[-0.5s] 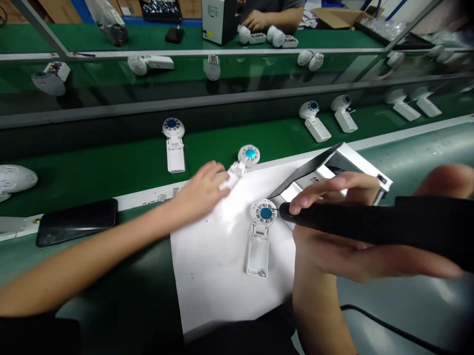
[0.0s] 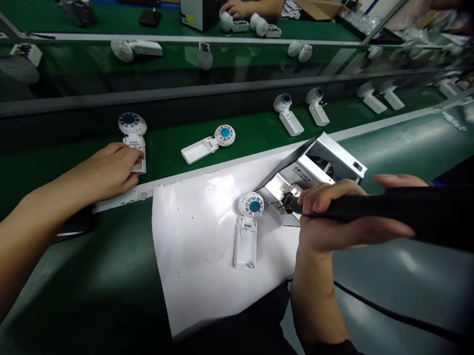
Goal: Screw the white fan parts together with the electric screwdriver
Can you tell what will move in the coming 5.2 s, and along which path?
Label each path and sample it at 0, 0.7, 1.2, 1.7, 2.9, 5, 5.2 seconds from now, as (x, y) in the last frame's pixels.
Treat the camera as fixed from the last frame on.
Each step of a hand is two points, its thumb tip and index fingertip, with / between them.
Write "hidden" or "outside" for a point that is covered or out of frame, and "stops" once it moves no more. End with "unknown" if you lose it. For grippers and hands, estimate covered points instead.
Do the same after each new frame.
black electric screwdriver: (385, 210) (367, 246) (291, 195) (259, 185) (351, 213) hidden (457, 218)
white handheld fan: (202, 154) (200, 206) (215, 214) (214, 219) (221, 211) (4, 166) (4, 166)
white handheld fan: (287, 113) (287, 113) (287, 113) (287, 113) (287, 113) (142, 131) (176, 125)
white handheld fan: (317, 106) (317, 106) (317, 106) (317, 106) (317, 106) (317, 106) (199, 123)
right hand: (433, 230)/(381, 180) outside/(400, 213) (273, 225)/(251, 182) (222, 212)/(225, 184) (436, 235)/(363, 175) unknown

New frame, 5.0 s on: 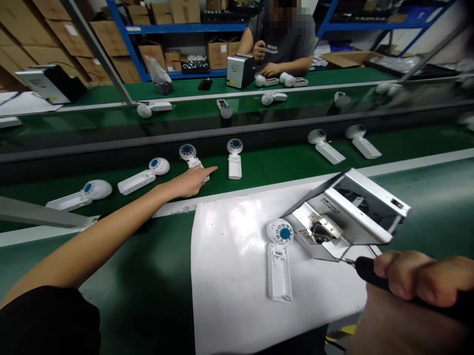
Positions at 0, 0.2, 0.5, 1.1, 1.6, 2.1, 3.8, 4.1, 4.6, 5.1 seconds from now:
black electric screwdriver: hidden outside (473, 261) (372, 245) (312, 221) hidden hidden (394, 237) (264, 217) (258, 220)
white handheld fan: (280, 258) (280, 258) (280, 258) (280, 258) (281, 263) (277, 249) (273, 253) stops
white handheld fan: (192, 160) (216, 156) (225, 165) (233, 218) (233, 223) (233, 223) (230, 223) (231, 225) (234, 240) (230, 243)
white handheld fan: (235, 158) (233, 157) (242, 166) (253, 224) (255, 232) stops
left hand: (206, 181)/(217, 167) (223, 181)/(234, 174) (243, 185)/(239, 187) (246, 262)/(242, 266) (278, 301)/(281, 296) (277, 291)/(285, 285) (246, 280)/(259, 265) (234, 267)/(235, 272) (244, 297)/(243, 294) (242, 299)/(241, 298)

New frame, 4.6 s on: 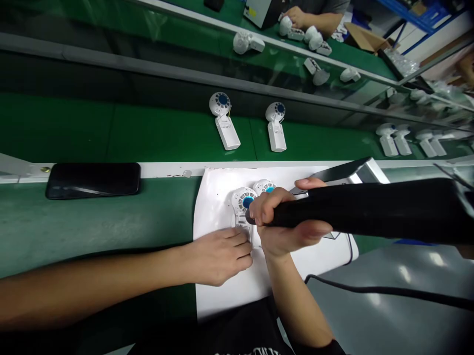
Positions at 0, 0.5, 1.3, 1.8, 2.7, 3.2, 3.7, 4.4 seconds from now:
black electric screwdriver: (355, 209) (301, 203) (402, 240) (347, 210) (466, 269) (468, 243) (379, 236) (321, 202)
white handheld fan: (242, 215) (238, 217) (245, 216) (244, 215) (251, 136) (105, 127) stops
white handheld fan: (276, 125) (276, 125) (276, 125) (276, 125) (276, 125) (184, 116) (240, 215) (235, 219)
left hand: (242, 263)/(242, 261) (239, 265)/(238, 264) (245, 267)/(237, 262) (245, 269)/(237, 259) (222, 144)/(220, 137) (198, 151)/(190, 152) (241, 266)/(237, 261) (241, 268)/(236, 264)
right hand: (326, 232)/(296, 191) (259, 216)/(256, 190) (426, 274)/(367, 206) (314, 219)/(299, 196) outside outside/(434, 212) (431, 279)/(370, 213) (264, 219)/(254, 198)

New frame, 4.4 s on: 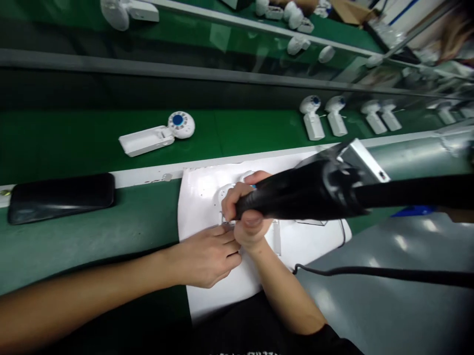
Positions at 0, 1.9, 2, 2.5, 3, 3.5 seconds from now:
black electric screwdriver: (300, 194) hidden (435, 235) (445, 218) (394, 211) (350, 194)
white handheld fan: (247, 179) (247, 179) (247, 179) (247, 179) (252, 209) (253, 206)
white handheld fan: (226, 217) (227, 208) (218, 181) (184, 137) stops
left hand: (235, 266)/(230, 262) (233, 254)/(225, 245) (218, 222)/(210, 221) (233, 214)/(238, 208) (247, 253)/(248, 254) (249, 254)/(246, 253)

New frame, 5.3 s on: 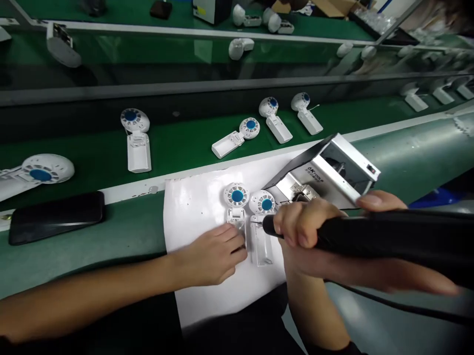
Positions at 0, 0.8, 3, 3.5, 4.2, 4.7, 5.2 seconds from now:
black electric screwdriver: (370, 237) (284, 197) (427, 305) outside (379, 238) (315, 209) (287, 209)
white handheld fan: (236, 212) (228, 215) (271, 156) (18, 169) stops
white handheld fan: (306, 112) (306, 112) (306, 112) (222, 120) (233, 215) (233, 220) (233, 221)
left hand: (235, 258)/(236, 256) (242, 266)/(238, 264) (251, 184)/(250, 184) (232, 149)/(230, 135) (238, 265)/(236, 255) (259, 274)/(252, 263) (252, 264)/(251, 268)
right hand: (459, 293)/(359, 206) (239, 224)/(233, 195) outside/(415, 286) (446, 234)/(395, 187) (447, 294)/(362, 206) (311, 240)/(277, 190) (243, 229)/(233, 197)

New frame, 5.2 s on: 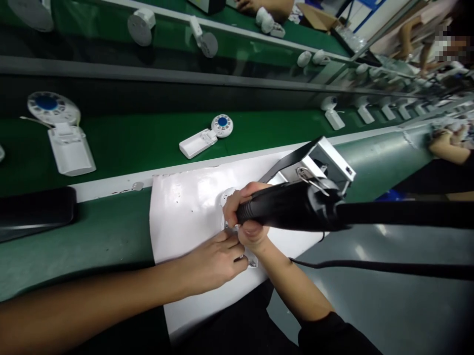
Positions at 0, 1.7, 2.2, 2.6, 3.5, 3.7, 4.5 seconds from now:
black electric screwdriver: (285, 207) (305, 190) (402, 211) (370, 206) (328, 211) (409, 223) (443, 228)
white handheld fan: (252, 256) (252, 256) (252, 256) (249, 210) (234, 199) (212, 139) (195, 135)
white handheld fan: (230, 219) (227, 208) (202, 123) (131, 123) stops
white handheld fan: (333, 112) (333, 112) (333, 112) (333, 112) (333, 112) (333, 112) (265, 113)
left hand: (242, 260)/(242, 264) (235, 252)/(245, 243) (186, 150)/(197, 150) (254, 261)/(259, 243) (234, 236)/(227, 228) (189, 171)/(188, 175) (266, 139)/(268, 135)
right hand: (243, 227)/(230, 194) (293, 217)/(274, 173) (420, 218)/(381, 184) (359, 214)/(326, 184) (351, 227)/(342, 182) (465, 263)/(458, 196) (422, 243)/(378, 198)

